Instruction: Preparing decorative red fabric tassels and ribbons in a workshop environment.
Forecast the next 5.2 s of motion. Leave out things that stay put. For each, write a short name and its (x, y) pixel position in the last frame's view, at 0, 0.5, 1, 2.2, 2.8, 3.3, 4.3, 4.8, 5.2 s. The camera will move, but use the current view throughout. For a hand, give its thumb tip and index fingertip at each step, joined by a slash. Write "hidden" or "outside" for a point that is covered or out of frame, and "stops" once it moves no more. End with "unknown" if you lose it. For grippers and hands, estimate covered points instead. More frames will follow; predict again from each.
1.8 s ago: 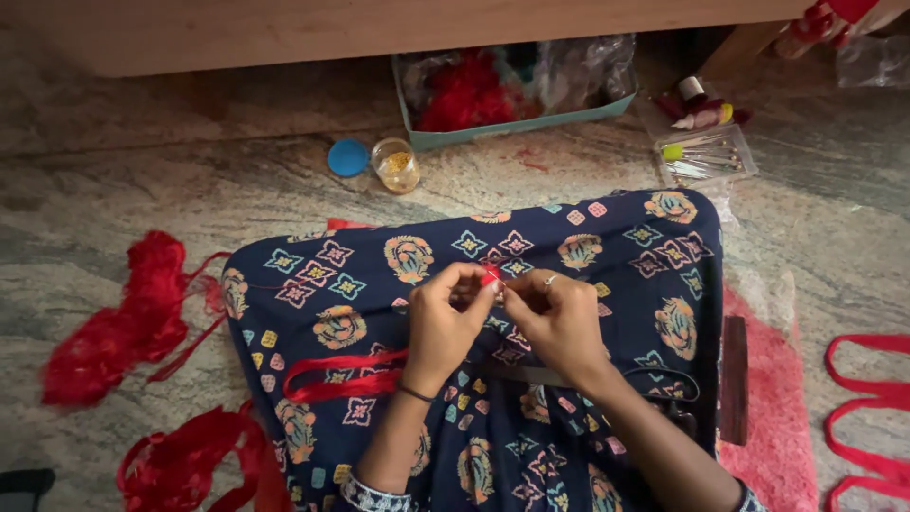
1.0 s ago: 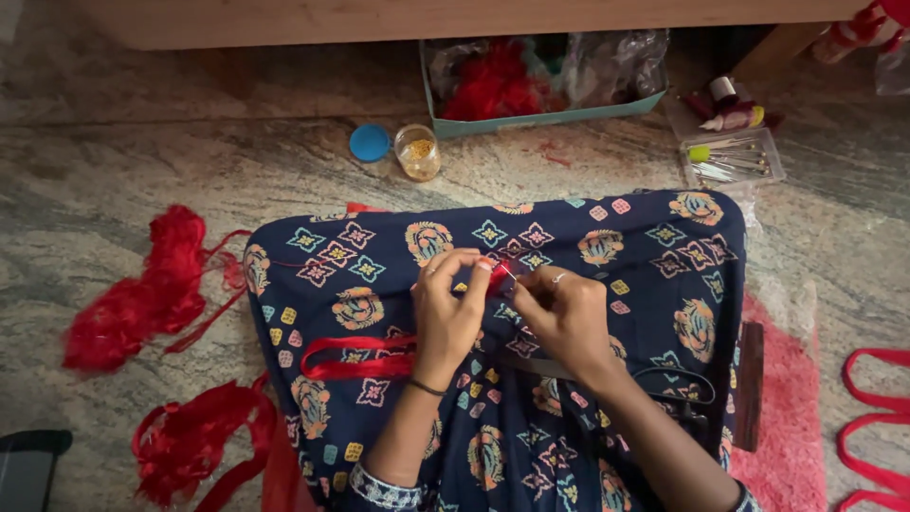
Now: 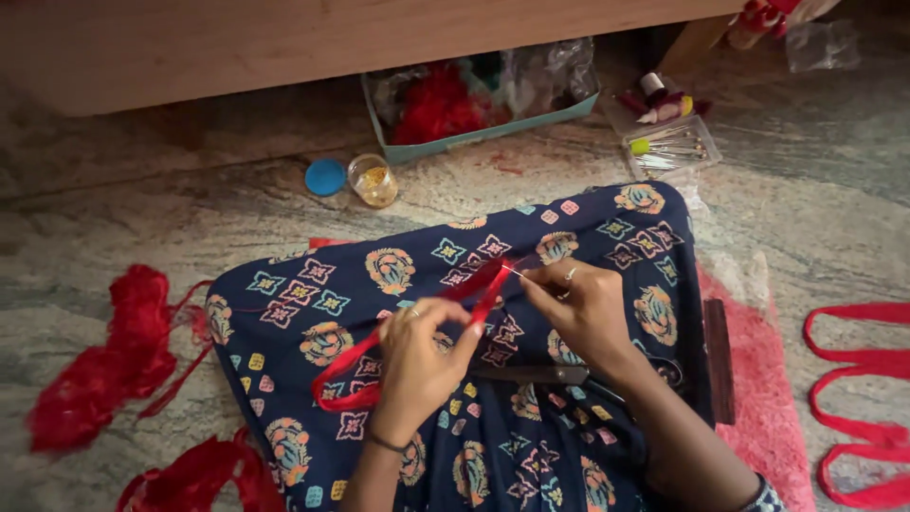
red silk thread bundle: (373, 348) (367, 361) (494, 286) (619, 262) (716, 292) (678, 277) (664, 262) (717, 230) (772, 187)
dark brown comb: (718, 361) (718, 361) (718, 361) (718, 361) (718, 361) (718, 361) (718, 361) (711, 362) (753, 334)
thin sewing needle: (513, 270) (524, 257) (534, 245) hidden hidden (793, 154) (830, 127) (846, 115) (761, 93)
left hand: (476, 324)/(466, 324) (488, 288)/(485, 287) (494, 329)/(488, 329) (558, 245)/(560, 219) (724, 247)/(731, 238) (671, 245)/(666, 231) (686, 205)/(699, 176) (827, 143)/(832, 139) (736, 151)/(752, 158)
right hand: (526, 284)/(528, 274) (511, 301)/(511, 291) (547, 250)/(546, 248) (728, 225)/(729, 223) (789, 208)/(776, 208) (771, 184)/(752, 181) (709, 186)/(708, 186) (695, 352)/(708, 350) (731, 341)/(733, 345)

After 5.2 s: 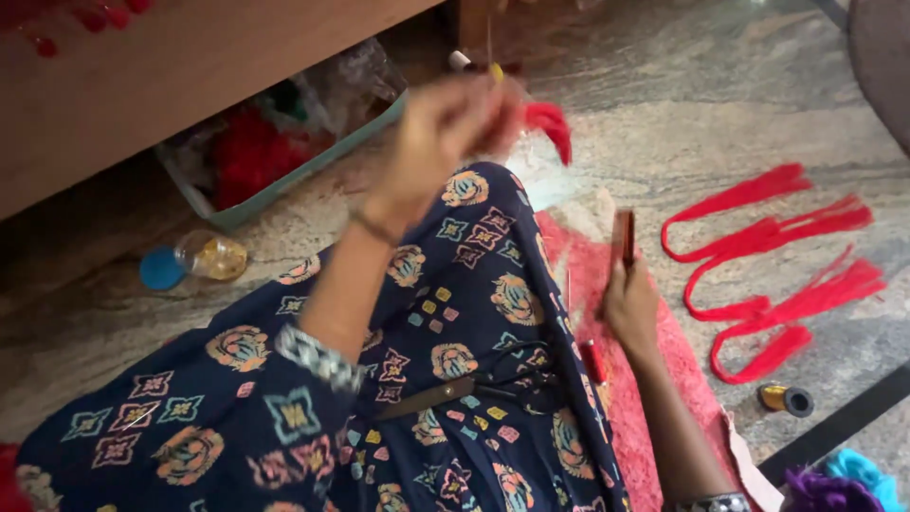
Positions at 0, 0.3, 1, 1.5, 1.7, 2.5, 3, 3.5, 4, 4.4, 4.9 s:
red silk thread bundle: (543, 125) (527, 227) (498, 255) (497, 244) (496, 235) (491, 256) (480, 270) stops
dark brown comb: (623, 253) (609, 234) (571, 182) (578, 169) (572, 181) (551, 224) (575, 180) (546, 210) (570, 173) (545, 210) (545, 234)
thin sewing needle: (491, 40) (481, 261) (440, 287) hidden hidden hidden hidden hidden hidden hidden hidden
left hand: (495, 103)/(517, 103) (481, 284)/(497, 281) (436, 307)/(449, 299) (445, 310)/(450, 285) (439, 304)/(443, 281) (415, 303)/(416, 280) (407, 315)/(406, 296) (405, 315)/(405, 295) (406, 318)/(405, 300) (399, 316)/(398, 298) (407, 317)/(407, 302)
right hand: (614, 264)/(620, 267) (549, 266)/(549, 259) (561, 241)/(567, 229) (563, 203)/(568, 207) (525, 283)/(513, 270) (554, 223)/(558, 218) (568, 217)/(575, 213) (557, 233)/(557, 228) (570, 214)/(571, 213) (568, 227)/(572, 223) (538, 254)/(541, 242)

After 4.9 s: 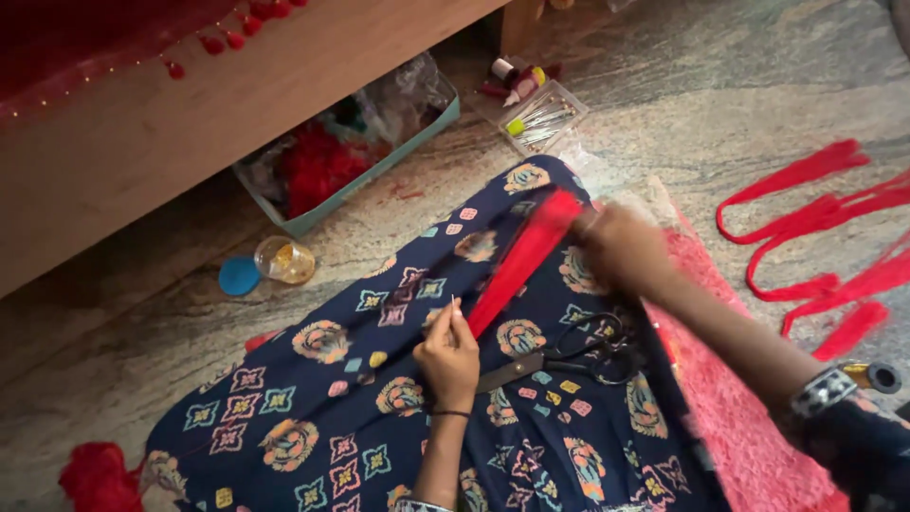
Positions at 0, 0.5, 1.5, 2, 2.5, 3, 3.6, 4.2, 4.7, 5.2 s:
red silk thread bundle: (523, 259) (515, 265) (515, 264) (506, 274) (390, 262) (376, 225) (319, 195) (291, 181) (282, 177) (210, 173)
dark brown comb: (583, 225) (579, 216) (625, 170) (553, 386) hidden hidden hidden hidden hidden hidden
left hand: (457, 310)/(456, 297) (446, 310)/(446, 300) (449, 309)/(450, 302) (427, 281)/(443, 278) (336, 217)/(336, 208) (253, 143)/(250, 136) (252, 160)/(257, 158) (239, 159)/(248, 152) (248, 163)/(256, 158) (234, 148)/(213, 125)
right hand: (576, 246)/(579, 235) (598, 222)/(603, 213) (626, 197)/(633, 198) (538, 334)/(537, 327) (341, 202)/(340, 198) (341, 164)/(339, 171) (261, 137)/(253, 130) (258, 141)/(250, 139) (256, 145)/(251, 143) (228, 140)/(214, 125)

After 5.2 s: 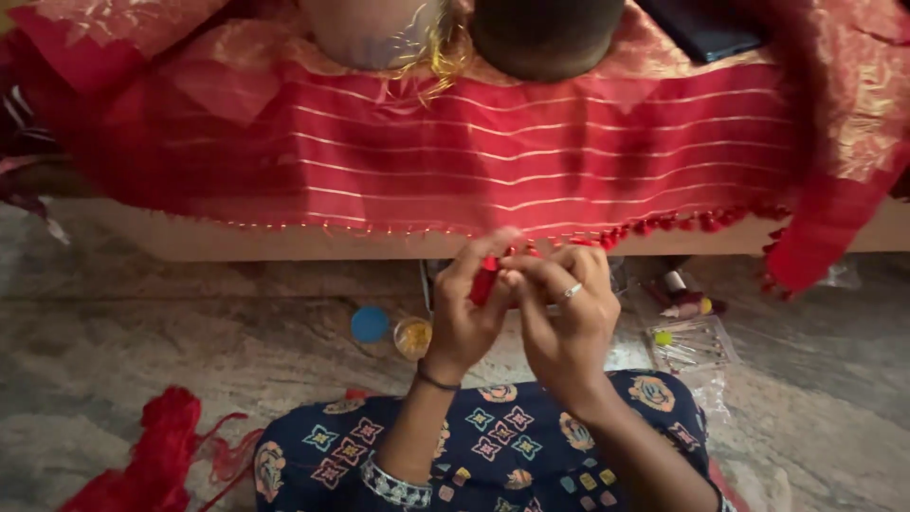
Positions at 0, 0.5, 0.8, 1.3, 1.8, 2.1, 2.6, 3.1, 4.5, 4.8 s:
red silk thread bundle: (486, 282) (508, 329) (508, 311) (510, 327) (526, 313) (520, 310) (519, 292) (514, 293) (544, 316) (529, 284)
thin sewing needle: hidden hidden hidden hidden (550, 187) (553, 156) (559, 100) hidden hidden hidden
left hand: (509, 266)/(503, 239) (503, 259)/(523, 254) (504, 263)/(526, 258) (508, 246)/(528, 244) (511, 254)/(536, 244) (512, 250)/(540, 254) (506, 249)/(531, 261) (491, 287)/(491, 245) (526, 255)/(542, 237) (506, 259)/(535, 247)
right hand: (516, 266)/(517, 252) (526, 233)/(520, 227) (528, 228)/(529, 222) (527, 239)/(523, 233) (537, 219)/(539, 226) (531, 205)/(531, 202) (538, 146)/(537, 140) (519, 161)/(523, 158) (529, 185)/(531, 174) (534, 186)/(539, 177)

